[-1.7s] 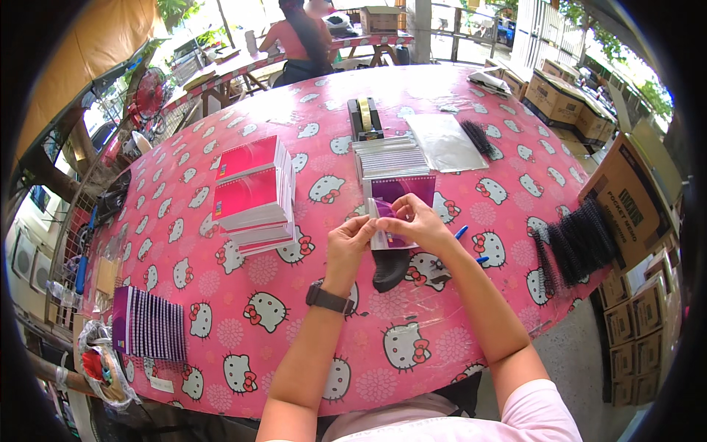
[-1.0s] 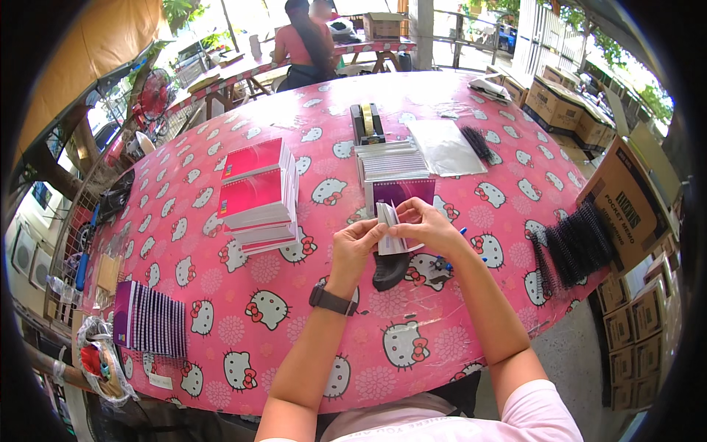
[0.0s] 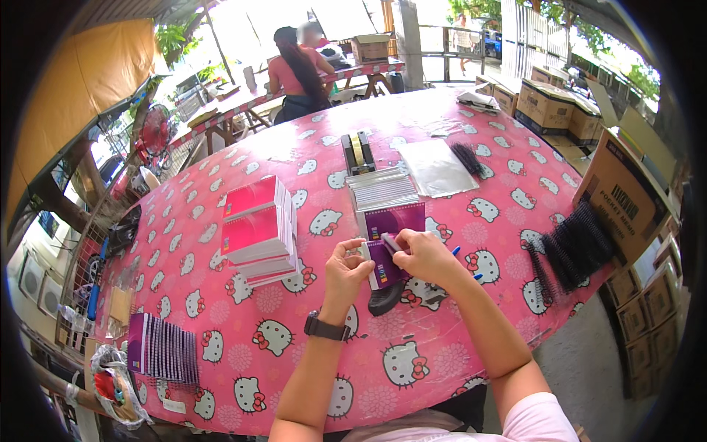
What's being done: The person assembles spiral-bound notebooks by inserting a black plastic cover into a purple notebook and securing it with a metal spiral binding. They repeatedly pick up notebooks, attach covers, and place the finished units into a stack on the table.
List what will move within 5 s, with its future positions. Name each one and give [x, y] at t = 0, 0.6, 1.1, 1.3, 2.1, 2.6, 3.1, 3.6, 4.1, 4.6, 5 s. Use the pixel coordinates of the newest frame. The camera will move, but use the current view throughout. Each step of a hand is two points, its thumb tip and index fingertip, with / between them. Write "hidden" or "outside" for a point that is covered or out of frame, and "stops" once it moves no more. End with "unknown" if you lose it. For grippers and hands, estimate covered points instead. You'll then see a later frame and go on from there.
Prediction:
purple pocket notebook: [384, 265] [458, 240] [384, 304] [370, 317] [366, 333] [366, 324] [365, 315] [368, 318] stops
black spiral coil: hidden hidden hidden hidden hidden [536, 262] [419, 292] [409, 303] [405, 304] stops
left hand: [371, 263]/[361, 242] [340, 233]/[327, 215] [370, 322]/[370, 310] [332, 332]/[338, 324] [352, 333]/[362, 320] [354, 326]/[367, 314] [357, 319]/[368, 305] [366, 318]/[368, 308] [368, 319]/[367, 312] stops
right hand: [396, 256]/[400, 245] [480, 250]/[473, 234] [383, 357]/[384, 314] [403, 327]/[423, 288] [464, 265]/[463, 266] [544, 245]/[546, 242] [403, 293]/[395, 283] [396, 309]/[393, 303] [399, 303]/[394, 302] [397, 304]/[391, 304] [398, 308]/[393, 309]

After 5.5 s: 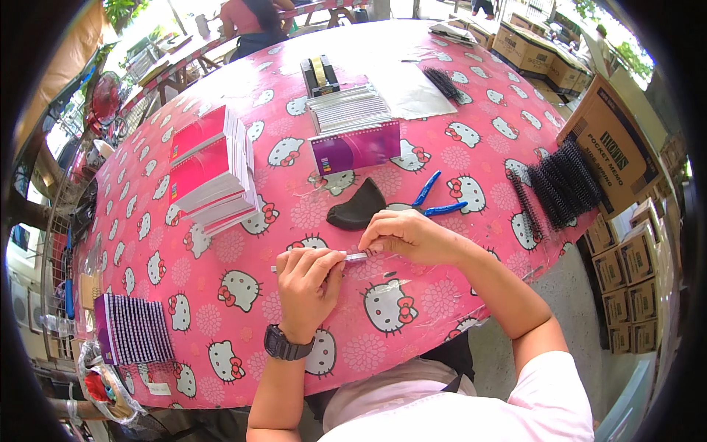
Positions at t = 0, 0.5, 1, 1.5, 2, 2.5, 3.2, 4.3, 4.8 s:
purple pocket notebook: [342, 261] [347, 264] [335, 271] [332, 280] [347, 267] [335, 266] [310, 268] [336, 269] [318, 264]
black rubber pad: [357, 207] [357, 207] [358, 208] [351, 213] [393, 254] [371, 260] [353, 263] [354, 226] [365, 211]
black spiral coil: [384, 248] [390, 256] [393, 252] [407, 272] [415, 281] [405, 286] [384, 273] [347, 270] [306, 250]
left hand: [340, 262]/[340, 256] [341, 267]/[342, 253] [371, 264]/[365, 254] [373, 274]/[360, 267] [351, 279]/[340, 270] [351, 280]/[341, 249] [297, 278]/[289, 260] [305, 271]/[303, 251] [299, 258]/[294, 246]
right hand: [374, 247]/[368, 245] [376, 263]/[354, 234] [367, 225]/[367, 188] [350, 236]/[356, 194] [417, 247]/[380, 255] [387, 257]/[370, 256] [372, 255]/[348, 258] [352, 242]/[350, 209] [313, 256]/[305, 241]

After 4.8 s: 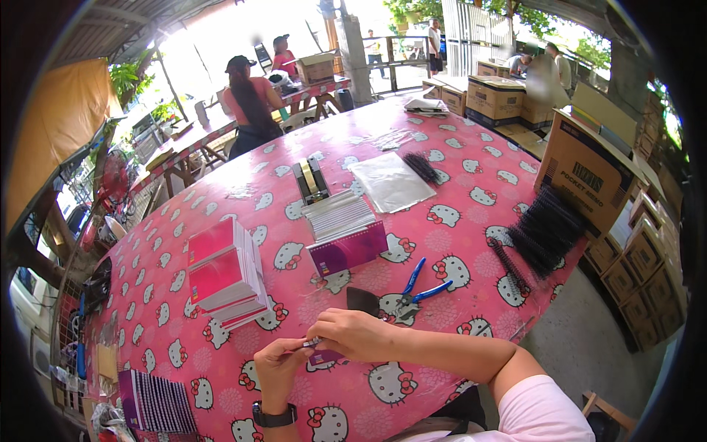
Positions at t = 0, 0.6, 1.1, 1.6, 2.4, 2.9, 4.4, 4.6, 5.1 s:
purple pocket notebook: [324, 355] [325, 357] [286, 409] [166, 410] [137, 378] [129, 399] stops
purple pocket notebook: [348, 249] [348, 249] [348, 249] [348, 249] [348, 249] [348, 249] [354, 338] [338, 335] [326, 334]
black spiral coil: [314, 343] [316, 344] [235, 389] [170, 417] [153, 382] hidden hidden hidden hidden
left hand: [309, 349]/[303, 340] [313, 351]/[309, 343] [267, 391]/[257, 384] [202, 426]/[188, 410] [120, 404]/[125, 392] outside [322, 345]/[317, 339] [310, 346]/[303, 340] [309, 357]/[301, 359]
right hand: [320, 348]/[312, 337] [320, 347]/[313, 335] [272, 384]/[269, 377] [132, 361]/[135, 360] [134, 340]/[134, 340] [226, 288]/[220, 285] [354, 262]/[358, 256] [342, 318]/[343, 315] [344, 347]/[341, 326]

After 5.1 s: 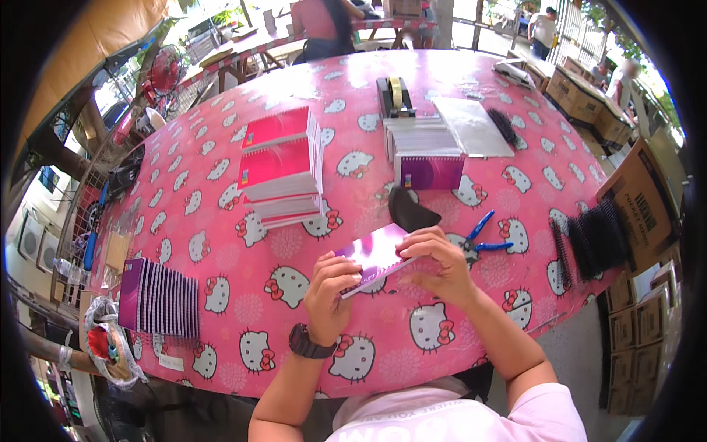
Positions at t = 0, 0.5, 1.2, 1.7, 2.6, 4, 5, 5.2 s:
purple pocket notebook: [373, 257] [385, 275] [405, 278] [410, 276] [406, 279] [405, 280] [379, 280] [376, 282]
black rubber pad: [411, 211] [411, 211] [411, 211] [411, 211] [411, 211] [411, 211] [411, 211] [397, 214]
black spiral coil: hidden hidden [552, 239] [556, 228] [450, 269] [448, 268] [459, 289] [455, 295]
left hand: [358, 277]/[351, 277] [371, 275]/[357, 258] [387, 285]/[402, 272] [396, 275]/[405, 263] [402, 277]/[406, 266] [404, 277]/[407, 269] [418, 290]/[422, 272] [418, 290]/[420, 274]
right hand: [400, 275]/[405, 252] [404, 251]/[405, 253] [549, 242]/[557, 237] [552, 219]/[550, 201] [444, 270]/[436, 269] [435, 277]/[430, 265] [427, 269]/[419, 247] [409, 241]/[412, 221]

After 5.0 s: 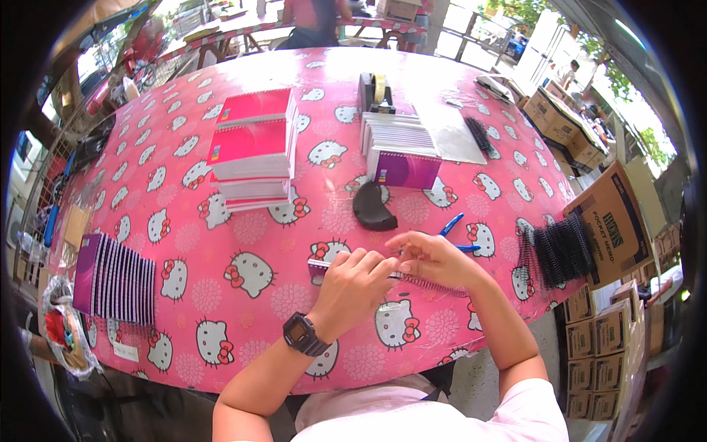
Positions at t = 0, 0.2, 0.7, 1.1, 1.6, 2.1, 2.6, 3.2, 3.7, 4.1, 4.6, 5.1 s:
purple pocket notebook: [348, 271] [351, 272] [353, 276] [365, 281] [361, 281] [351, 283] [321, 271] [366, 277] [372, 277] [362, 273] [361, 290] [329, 334]
black rubber pad: [373, 208] [368, 205] [380, 216] [367, 223] [415, 283] [395, 282] [377, 276] [382, 253] [377, 248] [389, 234] stops
black spiral coil: [429, 285] [424, 291] [419, 298] [424, 313] [425, 309] [400, 304] [378, 287] [371, 276] [389, 277] [360, 266] [353, 273] hidden
left hand: [387, 283]/[392, 266] [387, 283]/[390, 267] [385, 290]/[378, 279] [385, 292]/[379, 277] [359, 288]/[346, 276] [354, 292]/[347, 272] [314, 277]/[312, 260] [330, 270]/[326, 251] [338, 267]/[334, 250] [346, 273]/[342, 261] [335, 278]/[333, 268] [325, 283]/[317, 276]
right hand: [396, 263]/[389, 240] [378, 234]/[382, 214] [373, 240]/[393, 207] [364, 243]/[369, 212] [427, 284]/[396, 274] [405, 292]/[385, 279] [390, 283]/[365, 272] [391, 267]/[374, 257] [387, 258]/[376, 244] [368, 278]/[364, 258] [353, 282]/[352, 265] [325, 286]/[333, 276]

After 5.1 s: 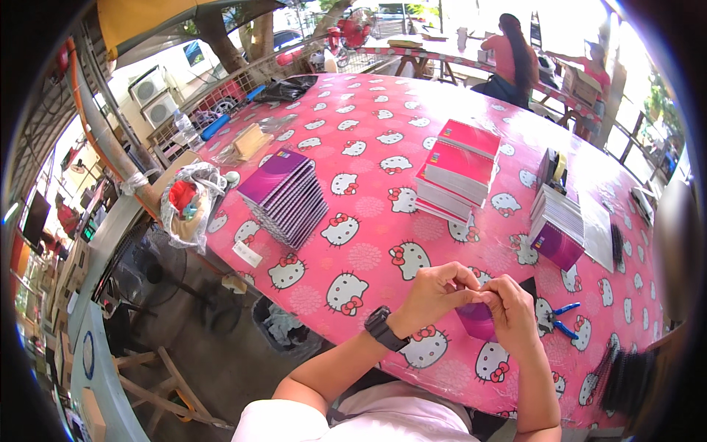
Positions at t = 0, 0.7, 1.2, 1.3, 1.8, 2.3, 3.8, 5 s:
purple pocket notebook: [477, 319] [277, 166] stops
purple pocket notebook: [557, 246] [557, 246] [557, 246] [549, 240] [501, 285] [510, 298] [509, 307] [484, 297]
black rubber pad: [527, 290] [506, 300] [538, 292] [538, 292] [538, 292] [538, 292] [538, 292] [527, 292]
black spiral coil: hidden hidden hidden hidden hidden hidden [544, 321] [528, 343]
left hand: [476, 293]/[474, 286] [237, 175]/[225, 174] [285, 187]/[283, 170] [301, 185]/[297, 163] [485, 290]/[488, 265] [488, 300]/[508, 288] [483, 302]/[512, 301] [507, 325]/[508, 313]
right hand: [479, 293]/[486, 290] [496, 316]/[504, 283] [554, 243]/[563, 231] [553, 236]/[560, 226] [513, 299]/[520, 290] [507, 297]/[511, 290] [528, 323]/[531, 312] [511, 307]/[534, 285]

